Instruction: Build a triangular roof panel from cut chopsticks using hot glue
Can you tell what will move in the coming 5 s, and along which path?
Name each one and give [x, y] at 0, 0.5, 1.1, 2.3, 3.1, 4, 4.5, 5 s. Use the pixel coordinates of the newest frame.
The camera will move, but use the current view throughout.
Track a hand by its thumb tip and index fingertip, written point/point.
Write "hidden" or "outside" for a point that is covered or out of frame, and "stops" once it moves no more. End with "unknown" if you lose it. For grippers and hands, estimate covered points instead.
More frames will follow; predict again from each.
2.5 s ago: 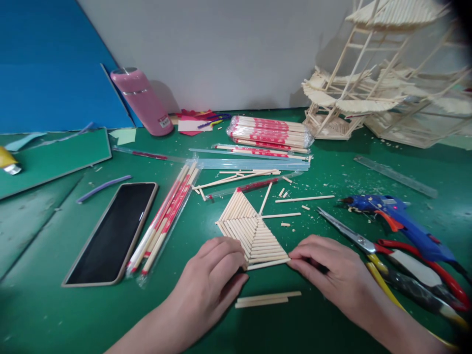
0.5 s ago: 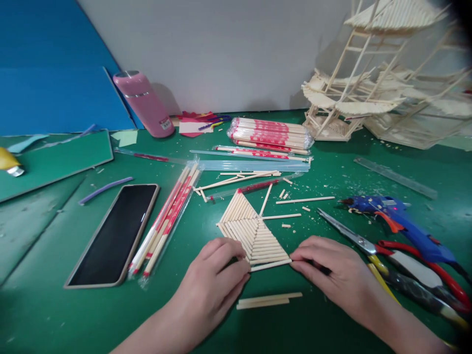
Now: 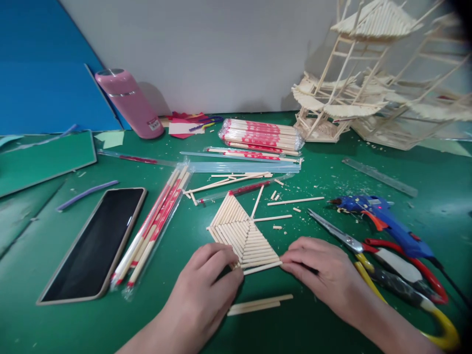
left hand: [235, 276]/[249, 277] [237, 277]/[249, 275] [234, 271]/[247, 275] [232, 277]/[249, 278] [228, 276]/[245, 270] [236, 275]/[248, 274] [236, 274]/[243, 276] [228, 275]/[244, 264]
right hand: [286, 263]/[281, 268] [292, 263]/[284, 264] [290, 265]/[282, 270] [290, 263]/[281, 267] [290, 264]/[281, 265] [295, 265]/[288, 257] [305, 204]/[301, 209] [289, 245]/[282, 246]

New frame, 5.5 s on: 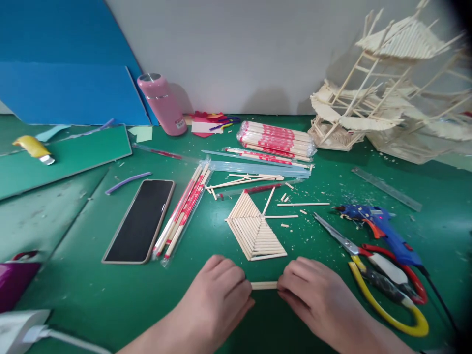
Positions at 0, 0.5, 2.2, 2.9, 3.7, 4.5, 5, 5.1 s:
tiny chopstick offcut: [283, 197] [283, 197] [283, 197] [283, 197] hidden [286, 217] [303, 315] [306, 317]
left hand: [248, 291]/[251, 296] [243, 292]/[245, 304] [262, 271]/[252, 286] [250, 242]/[257, 246] [244, 239]/[252, 239] [247, 239]/[250, 246] [312, 326]/[295, 338] [320, 329]/[296, 337]
right hand: [284, 287]/[283, 296] [282, 286]/[283, 295] [288, 224]/[285, 228] [287, 218]/[287, 224] [282, 193]/[282, 188] [286, 214]/[284, 221] [307, 313]/[297, 307] [331, 296]/[320, 279]

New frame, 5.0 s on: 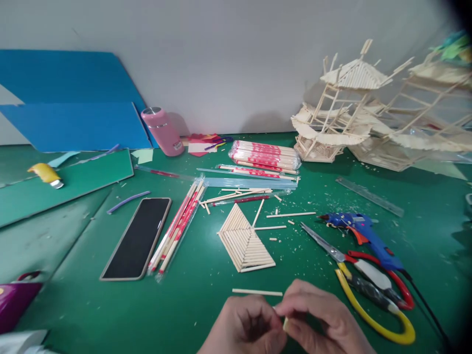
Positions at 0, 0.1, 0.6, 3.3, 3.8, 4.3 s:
red and yellow handled scissors: [349, 264] [349, 264] [350, 265] hidden hidden [309, 280]
tiny chopstick offcut: [285, 323] [289, 325] [271, 275] [244, 259] [248, 261] [257, 262]
left hand: [291, 331]/[279, 346] [296, 332]/[280, 346] [280, 279]/[270, 292] [257, 263]/[257, 274] [262, 267]/[259, 279] [261, 267]/[257, 278]
right hand: [287, 318]/[278, 314] [313, 303]/[303, 287] [372, 294]/[366, 264] unknown

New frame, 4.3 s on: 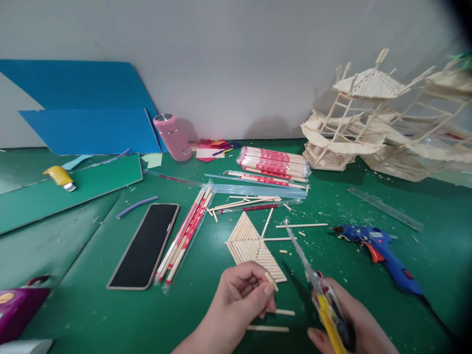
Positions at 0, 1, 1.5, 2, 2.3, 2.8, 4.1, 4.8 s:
red and yellow handled scissors: [324, 299] [323, 272] [310, 282] [326, 304] [322, 302] stops
tiny chopstick offcut: [269, 278] [282, 287] [266, 272] stops
left hand: [276, 285]/[270, 296] [288, 292]/[285, 299] [269, 274]/[272, 280] [264, 271]/[269, 274] [265, 273]/[270, 274] [264, 273]/[269, 278] stops
right hand: [310, 325]/[309, 297] [290, 280]/[299, 267] [291, 298]/[298, 280] [322, 329]/[326, 283] [322, 329]/[326, 290] [328, 325]/[327, 283] [329, 330]/[320, 278] [334, 335]/[322, 282]

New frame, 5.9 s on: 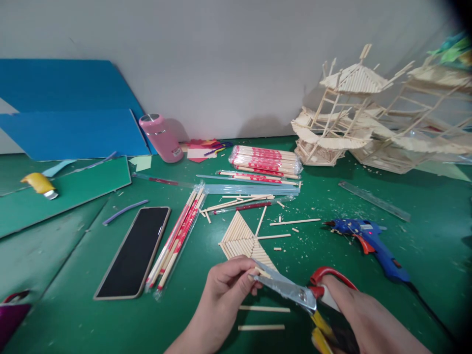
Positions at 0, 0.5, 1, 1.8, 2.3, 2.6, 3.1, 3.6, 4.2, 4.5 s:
red and yellow handled scissors: hidden hidden [312, 294] [315, 293] [316, 293] [317, 296] hidden hidden [335, 296] [334, 306]
tiny chopstick offcut: [262, 272] [259, 272] [262, 265] [267, 255] [264, 252] [260, 250] [267, 259] [281, 268] hidden hidden
left hand: [260, 272]/[266, 282] [264, 273]/[269, 283] [285, 296]/[284, 288] [276, 261]/[279, 271] [277, 260]/[274, 270] [279, 262]/[274, 275] [287, 268]/[281, 286] [294, 274]/[287, 289] [290, 272]/[297, 263] [284, 289]/[285, 288]

